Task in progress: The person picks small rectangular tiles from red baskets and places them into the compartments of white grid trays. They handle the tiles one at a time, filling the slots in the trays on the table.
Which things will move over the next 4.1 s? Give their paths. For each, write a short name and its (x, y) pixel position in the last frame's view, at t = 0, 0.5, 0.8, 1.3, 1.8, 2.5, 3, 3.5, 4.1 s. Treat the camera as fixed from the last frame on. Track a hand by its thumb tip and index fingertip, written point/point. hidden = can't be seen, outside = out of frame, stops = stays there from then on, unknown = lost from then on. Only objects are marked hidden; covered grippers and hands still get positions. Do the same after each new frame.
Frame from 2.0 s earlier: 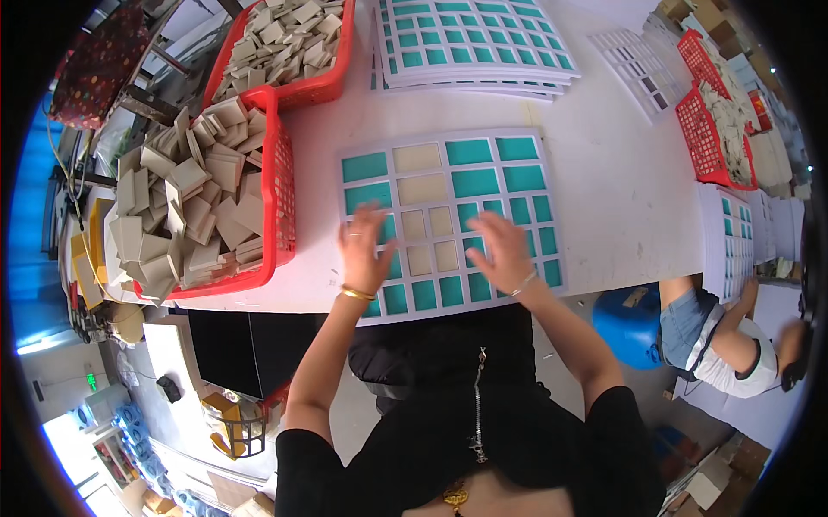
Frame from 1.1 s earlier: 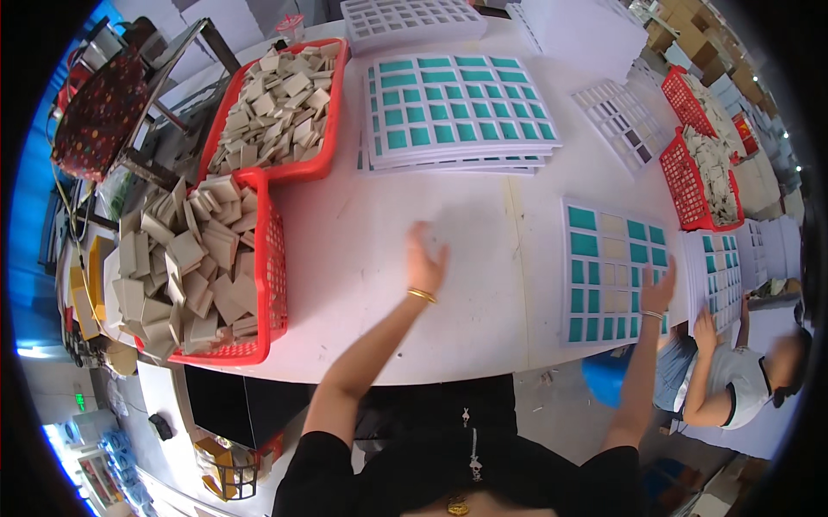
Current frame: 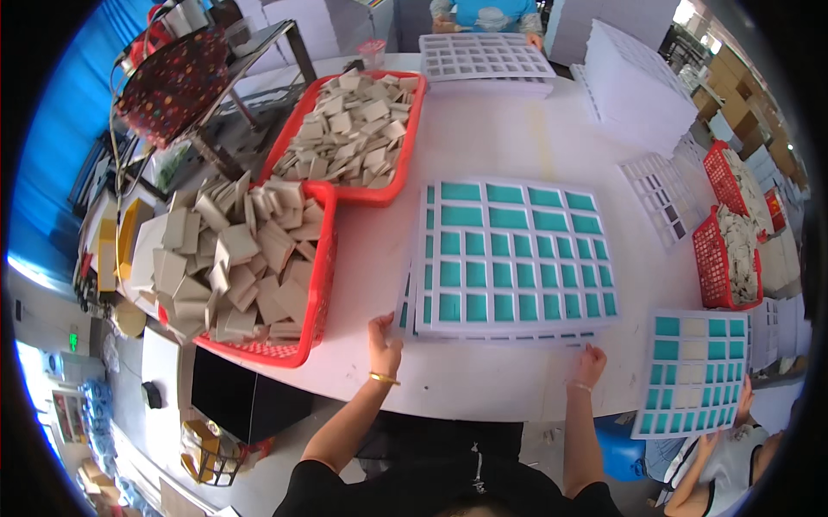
white grid tray with teal slots: (517, 255) (487, 330) stops
stack of white grid trays with teal slots: (510, 269) (480, 343) stops
large beige rectangular tile: hidden hidden hidden hidden (440, 375) (486, 313) (485, 265) (483, 272) (483, 273)
large beige rectangular tile: hidden hidden hidden (239, 245) (430, 379) (453, 319) (478, 302) stops
left hand: (398, 342)/(390, 318) (355, 400)/(355, 388) (269, 354)/(263, 347) (240, 251)/(243, 233) (420, 375)/(427, 361) (458, 338)/(447, 300) (470, 316)/(472, 287) (453, 328)/(460, 307) (451, 331)/(465, 311)
right hand: (585, 348)/(592, 346) (576, 406)/(579, 400) (617, 382)/(627, 373) (586, 351)/(594, 337) (460, 388)/(450, 344) (494, 324)/(502, 304) (490, 276)/(495, 260) (490, 283)/(492, 268) (494, 287)/(490, 274)

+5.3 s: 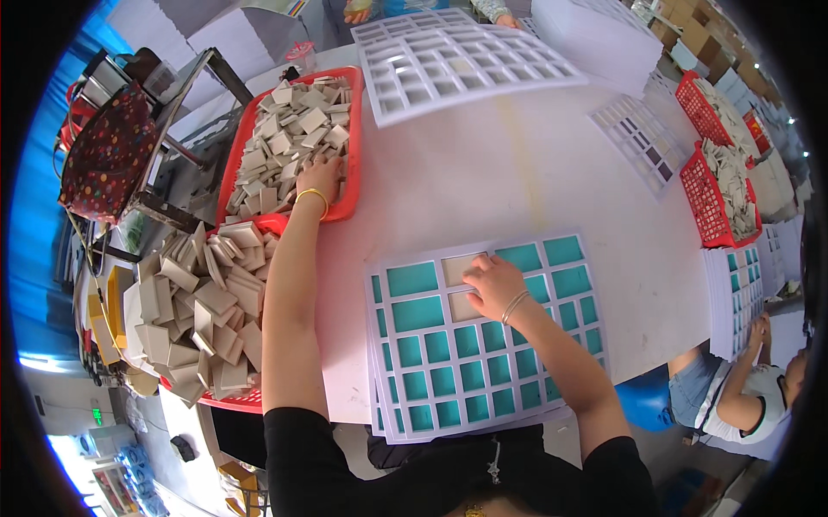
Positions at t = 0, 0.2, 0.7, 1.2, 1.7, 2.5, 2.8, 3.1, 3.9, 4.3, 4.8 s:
small beige tile: hidden hidden (363, 200) (458, 333) (467, 334) (465, 341) stops
small beige tile: hidden hidden hidden (441, 317) (416, 333) (499, 315) (492, 328) stops
small beige tile: hidden hidden hidden hidden hidden (441, 344) (453, 354) (467, 352) (503, 363) (496, 366) (496, 365)
small beige tile: hidden hidden hidden hidden hidden (440, 371) (441, 373) (454, 368) (473, 371) stops
left hand: (333, 173)/(338, 158) (331, 168)/(329, 162) (349, 194)/(356, 178) (448, 322)/(446, 300) (423, 345)/(415, 325) (447, 352)/(437, 331) (448, 356)/(444, 345) (460, 355)/(456, 346) (472, 363)/(470, 357) (459, 377)/(465, 371) (386, 377)/(365, 351)
right hand: (473, 294)/(471, 284) (472, 293)/(471, 284) (466, 282)/(463, 264) (465, 320)/(466, 307) (470, 324)/(466, 318) (508, 316)/(504, 303) (498, 323)/(496, 314) (490, 335)/(489, 317) (510, 359)/(509, 350) (504, 365)/(501, 356) (584, 322)/(603, 299)

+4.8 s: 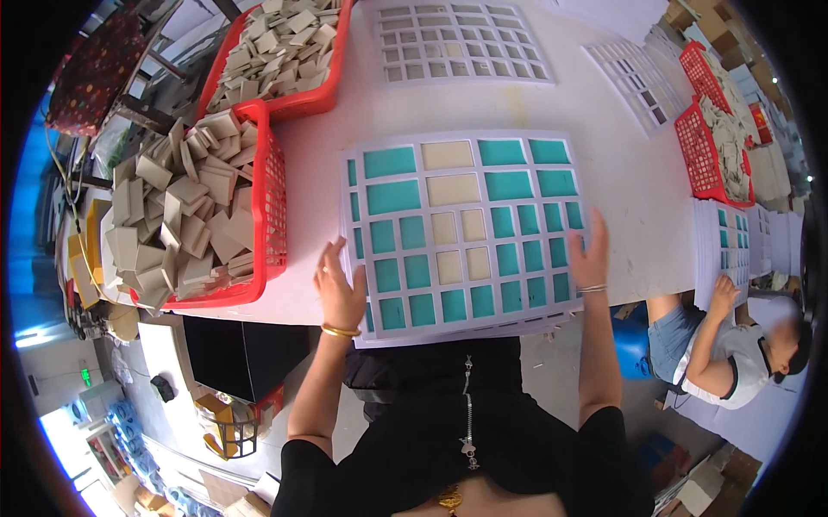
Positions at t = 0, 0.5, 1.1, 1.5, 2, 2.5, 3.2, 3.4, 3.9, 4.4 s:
white grid tray with teal slots: (471, 227) (511, 218) (631, 241) (737, 249) stops
large beige rectangular tile: hidden hidden hidden hidden hidden (330, 146) (497, 156) (445, 154) (426, 162) (429, 161)
large beige rectangular tile: hidden hidden hidden hidden hidden (305, 162) (403, 183) (403, 199) (401, 194) (469, 183)
left hand: (359, 271)/(339, 240) (416, 277)/(398, 245) (442, 244)/(440, 213) (196, 182)/(170, 171) (201, 178)/(182, 169) (310, 158)/(295, 149) (391, 178)/(384, 163) (388, 200)/(379, 186) (388, 204)/(380, 188) (118, 341)/(112, 338)
right hand: (572, 231)/(592, 210) (625, 252)/(622, 248) (692, 235)/(706, 232) (592, 177)/(605, 149) (525, 195)/(526, 164) (413, 201)/(420, 145) (507, 161)/(511, 137) (455, 156)/(456, 140) (424, 177)/(423, 159) (487, 178)/(486, 165)

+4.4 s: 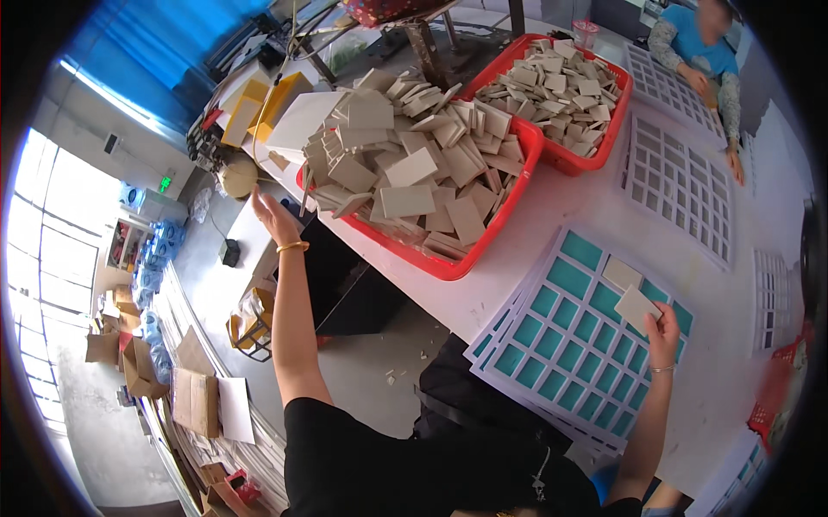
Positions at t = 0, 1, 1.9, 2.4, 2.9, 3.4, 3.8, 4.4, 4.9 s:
large beige rectangular tile: (638, 310) (646, 308) (610, 300) stops
small beige tile: hidden hidden hidden hidden hidden hidden (597, 86) (638, 324) (606, 338)
small beige tile: hidden hidden hidden hidden hidden hidden hidden (596, 303) (574, 317)
left hand: (264, 194)/(256, 186) (344, 172)/(317, 164) (557, 198)/(567, 154) (604, 174)/(607, 155) (579, 108)/(584, 90) (584, 100)/(587, 97) (590, 88)/(584, 82) (614, 297)/(608, 290) (580, 313)/(574, 301)
right hand: (647, 315)/(652, 304) (653, 318)/(662, 304) (606, 318)/(609, 302) (604, 305)/(619, 280) (595, 314)/(606, 291) (596, 316)/(608, 295) (594, 309)/(605, 287) (634, 326)/(641, 317) (606, 339)/(609, 325)

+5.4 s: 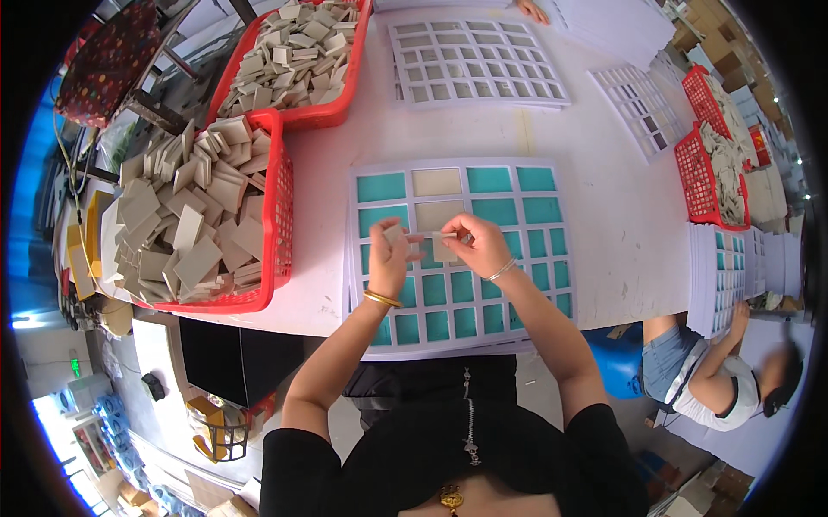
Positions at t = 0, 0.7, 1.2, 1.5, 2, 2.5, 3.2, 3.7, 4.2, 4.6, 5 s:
white grid tray with teal slots: (462, 249) (462, 249) (462, 249) (462, 249) (462, 249) (462, 249) (462, 249) (462, 249) (461, 250) (498, 249) (594, 257)
small beige tile: (437, 235) (456, 249) (458, 250) (458, 250) (458, 250) (458, 250) (458, 250) (458, 250) (458, 250) (458, 250) hidden
small beige tile: (395, 237) (408, 234) (446, 205) (469, 210) (462, 262) (441, 249) (461, 287) (460, 286) (462, 286) (462, 286) hidden
small beige tile: hidden hidden hidden hidden hidden (297, 67) (433, 286) (432, 290) (434, 290) (434, 290) hidden
left hand: (402, 228)/(397, 224) (399, 220)/(397, 214) (435, 202)/(429, 192) (426, 148)/(427, 145) (287, 96)/(289, 96) (308, 61)/(307, 57) (431, 275)/(433, 270) (421, 303)/(433, 290) (374, 297)/(353, 268) (417, 295)/(397, 267) (528, 289)/(519, 240)
right hand: (443, 241)/(447, 233) (440, 248)/(440, 241) (445, 239)/(456, 211) (464, 221)/(474, 198) (468, 258)/(471, 248) (444, 247)/(446, 243) (466, 286)/(467, 277) (473, 299)/(466, 288) (564, 278)/(571, 270) (602, 277)/(609, 274) (688, 277)/(704, 282)

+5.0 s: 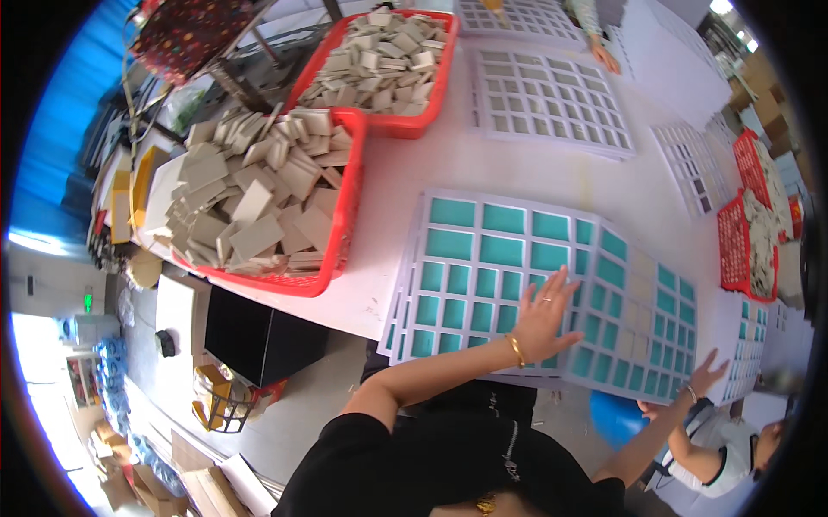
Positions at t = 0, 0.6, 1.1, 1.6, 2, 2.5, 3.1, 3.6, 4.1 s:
white grid tray with teal slots: (634, 317) (753, 358) stops
large beige rectangular tile: hidden hidden (301, 224) (451, 188) (549, 214) (518, 220) (513, 222) stops
large beige rectangular tile: hidden hidden (278, 202) (288, 211) (514, 250) stops
left hand: (571, 331)/(574, 283) (288, 205)/(262, 180) (276, 201)/(266, 195) (284, 224)/(267, 214) (501, 243)/(505, 236) (489, 250)/(500, 243) (486, 188)/(494, 186) (400, 77)/(408, 63) (399, 80)/(400, 54)
right hand: (715, 353)/(729, 359) (579, 238)/(588, 217) (301, 235)/(302, 208) (466, 195)/(472, 176) (563, 221)/(565, 208) (534, 219)/(532, 212) (529, 222)/(533, 211) (528, 236)/(532, 229) (529, 243)/(526, 240)

